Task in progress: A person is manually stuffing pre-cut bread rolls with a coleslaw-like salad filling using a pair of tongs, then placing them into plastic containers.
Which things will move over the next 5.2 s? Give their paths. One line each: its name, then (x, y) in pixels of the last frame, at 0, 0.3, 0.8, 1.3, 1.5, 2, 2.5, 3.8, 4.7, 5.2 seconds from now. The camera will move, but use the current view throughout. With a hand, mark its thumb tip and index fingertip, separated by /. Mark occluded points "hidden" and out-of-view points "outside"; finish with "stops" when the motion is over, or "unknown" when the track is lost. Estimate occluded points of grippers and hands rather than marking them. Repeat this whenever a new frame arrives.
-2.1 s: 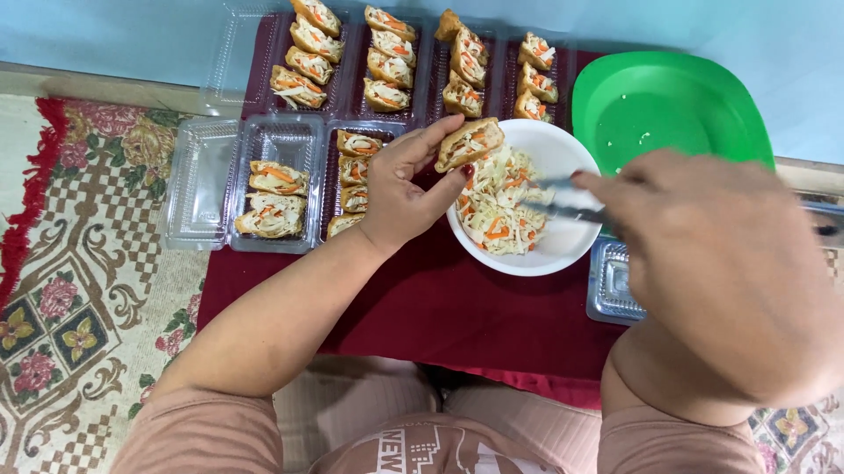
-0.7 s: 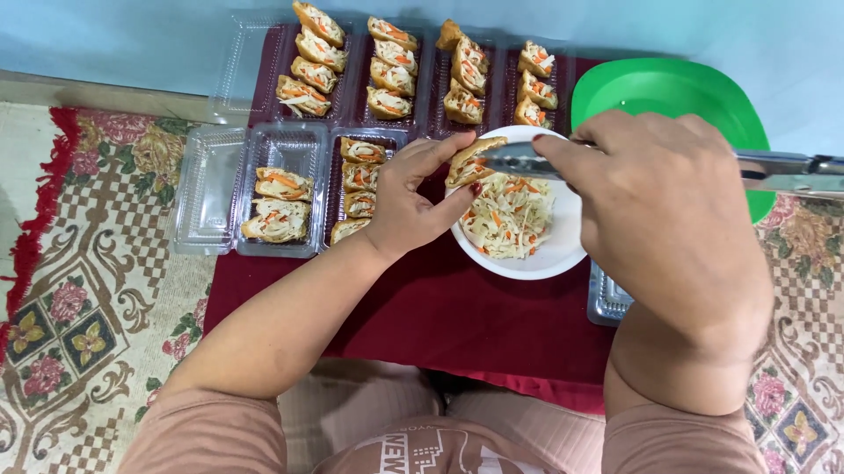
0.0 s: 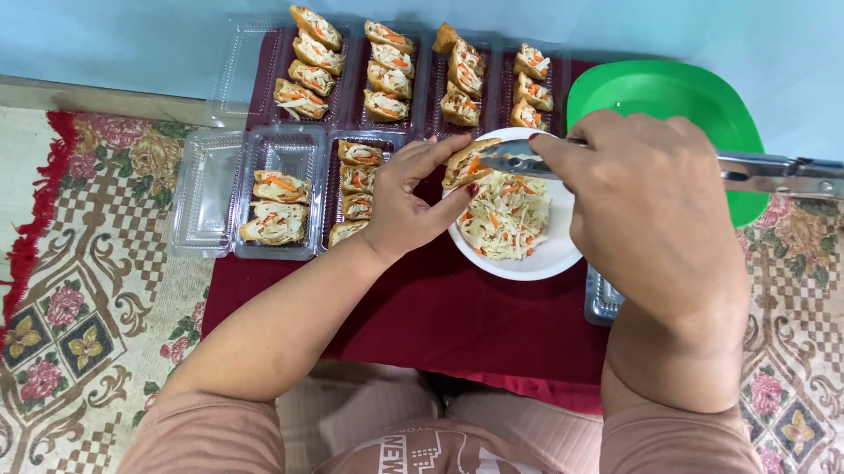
metal tongs: (666, 166) (669, 173) (689, 177) (644, 181) (653, 181) (640, 192) (655, 195) (659, 189) (678, 172) (646, 157)
right hand: (604, 173)/(549, 152) (606, 173)/(561, 155) (597, 184)/(562, 150) (580, 201)/(523, 162) (602, 196)/(531, 162) (582, 200)/(533, 175) (594, 203)/(541, 176) (617, 215)/(557, 199) (600, 186)/(569, 143) (586, 172)/(539, 141)

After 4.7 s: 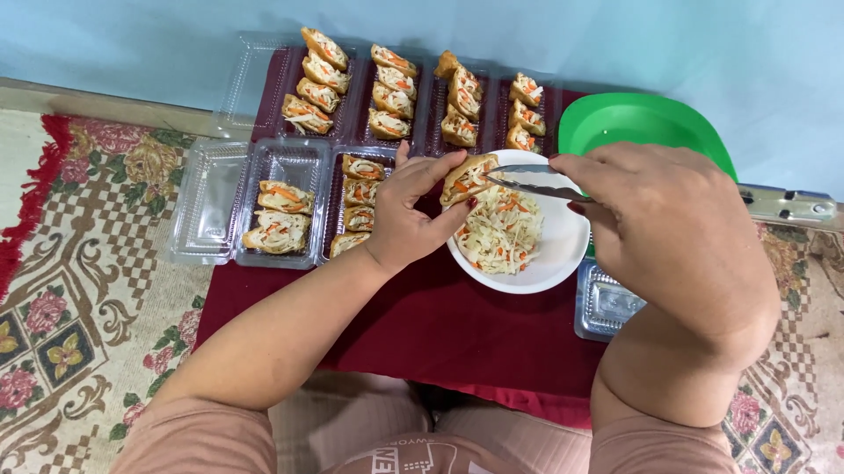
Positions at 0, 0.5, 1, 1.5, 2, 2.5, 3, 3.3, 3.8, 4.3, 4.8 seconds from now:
stuffed fried bread roll: (468, 179) (465, 178) (470, 181) (437, 152) (471, 191) (474, 206) (471, 202) (470, 203) (469, 203) (470, 203) (471, 195)
metal tongs: (659, 194) (631, 179) (637, 190) (584, 209) (560, 218) hidden hidden hidden hidden hidden (559, 215)
left hand: (466, 202)/(461, 157) (467, 202)/(460, 157) (472, 204)/(463, 158) (444, 174)/(423, 132) (467, 213)/(461, 167) (469, 223)/(469, 183) (468, 222)/(469, 173) (470, 220)/(470, 174) stops
right hand: (589, 205)/(562, 165) (576, 192)/(534, 162) (586, 198)/(545, 165) (558, 222)/(530, 189) (539, 200)/(526, 115) (482, 196)/(478, 182) (485, 192)/(484, 177) (478, 198)/(476, 170) (485, 194)/(472, 164) (492, 192)/(488, 186) (518, 204)/(509, 207)

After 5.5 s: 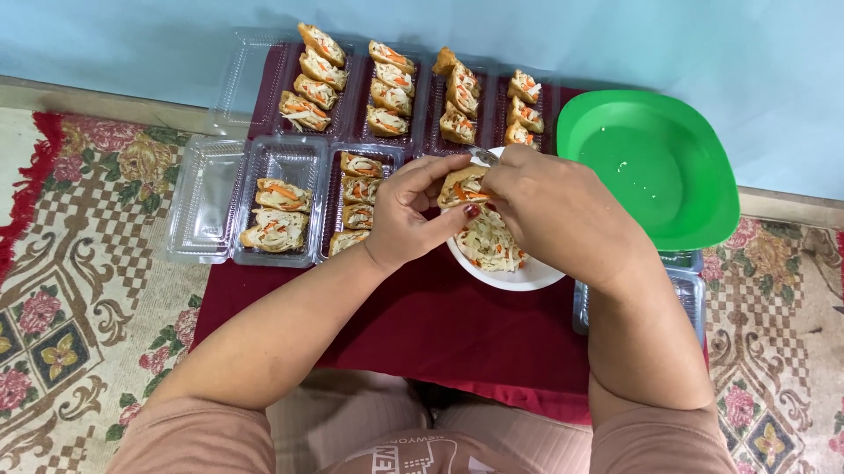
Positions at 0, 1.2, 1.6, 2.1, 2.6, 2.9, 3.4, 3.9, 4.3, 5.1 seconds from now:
stuffed fried bread roll: (466, 188) (463, 189) (467, 185) (462, 184) (452, 175) (443, 175) (446, 165) (431, 158) (426, 192) (442, 206)
metal tongs: (561, 208) (557, 205) (558, 205) (558, 204) (558, 203) (589, 195) (609, 229) (635, 248) (579, 264) (570, 251)
left hand: (472, 211)/(467, 161) (470, 210)/(464, 158) (454, 193)/(465, 152) (441, 189)/(460, 163) (451, 182)/(452, 150) (439, 176)/(446, 153) (445, 172)/(444, 140) (432, 176)/(430, 129) (426, 222)/(415, 173) (440, 224)/(423, 189)
right hand: (501, 201)/(499, 201) (497, 184)/(496, 200) (481, 181)/(480, 162) (491, 187)/(489, 160) (536, 223)/(539, 187) (576, 217)/(555, 165) (580, 257)/(551, 228) (602, 270)/(582, 208) (548, 278)/(548, 242) (536, 258)/(557, 249)

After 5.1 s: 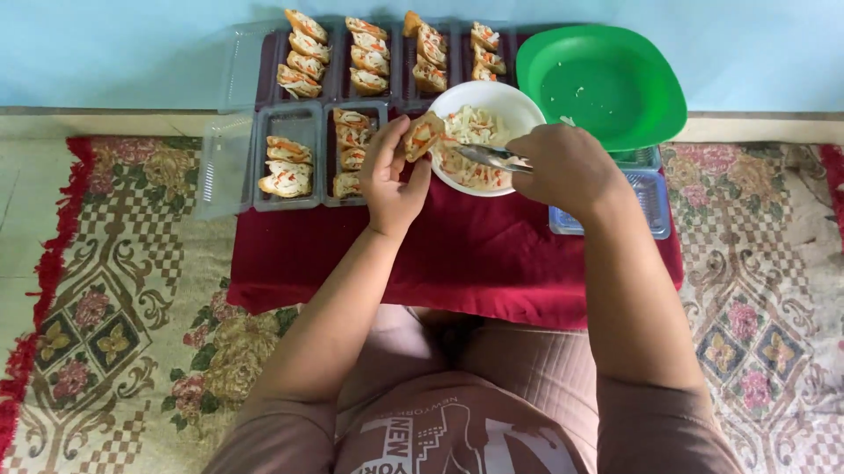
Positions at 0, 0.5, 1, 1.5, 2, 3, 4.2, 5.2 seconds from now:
stuffed fried bread roll: (422, 136) (436, 140) (436, 141) (427, 135) (429, 134) (425, 136) (443, 150) (433, 151)
metal tongs: (541, 166) (558, 132) (553, 121) (546, 149) (570, 132) (542, 115) (515, 114) (515, 114)
left hand: (424, 155)/(403, 120) (432, 161)/(423, 123) (433, 160)/(423, 123) (429, 156)/(414, 120) (426, 156)/(411, 116) (429, 156)/(412, 118) (450, 172)/(434, 131) (433, 156)/(427, 137)
right hand: (512, 177)/(530, 168) (531, 153)/(504, 123) (538, 141)/(508, 99) (529, 167)/(516, 148) (550, 147)/(538, 123) (518, 127)/(518, 87) (450, 148)/(446, 128) (445, 151)/(441, 136)

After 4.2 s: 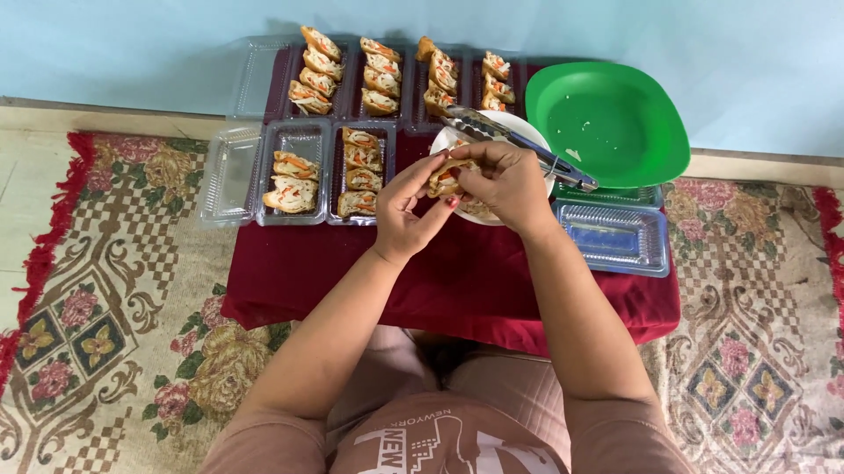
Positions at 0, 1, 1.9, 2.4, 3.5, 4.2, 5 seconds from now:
stuffed fried bread roll: (451, 176) (441, 176) (441, 182) (444, 176) (462, 155) (463, 163) (443, 132)
left hand: (457, 198)/(444, 158) (440, 181)/(435, 162) (434, 177)/(435, 163) (444, 179)/(443, 158) (462, 174)/(465, 132) (463, 179)/(465, 142) (444, 152)/(440, 118)
right hand: (457, 174)/(455, 154) (452, 177)/(450, 162) (456, 181)/(447, 166) (458, 174)/(451, 159) (479, 162)/(478, 143) (472, 163)/(474, 147) (501, 171)/(490, 166)

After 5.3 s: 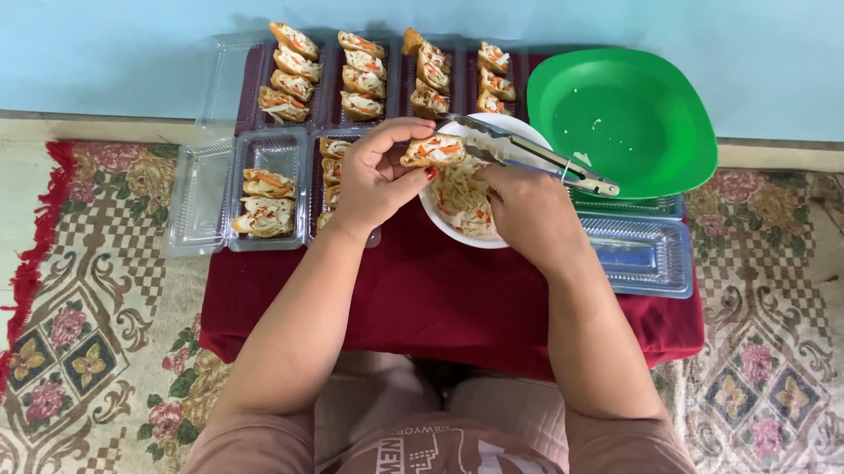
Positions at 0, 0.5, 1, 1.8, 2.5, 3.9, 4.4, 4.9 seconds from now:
stuffed fried bread roll: (434, 150) (446, 161) (446, 180) (449, 164) (447, 174) (429, 142) (444, 166) (444, 150)
left hand: (434, 171)/(429, 134) (448, 182)/(443, 143) (458, 192)/(458, 161) (448, 188)/(441, 153) (454, 194)/(448, 171) (437, 161)/(423, 123) (449, 179)/(450, 146) (443, 171)/(442, 155)
right hand: (491, 187)/(480, 179) (497, 157)/(505, 135) (466, 170)/(445, 167) (454, 186)/(460, 134) (464, 181)/(457, 165) (500, 153)/(488, 159) (467, 167)/(459, 168) (492, 157)/(488, 149)

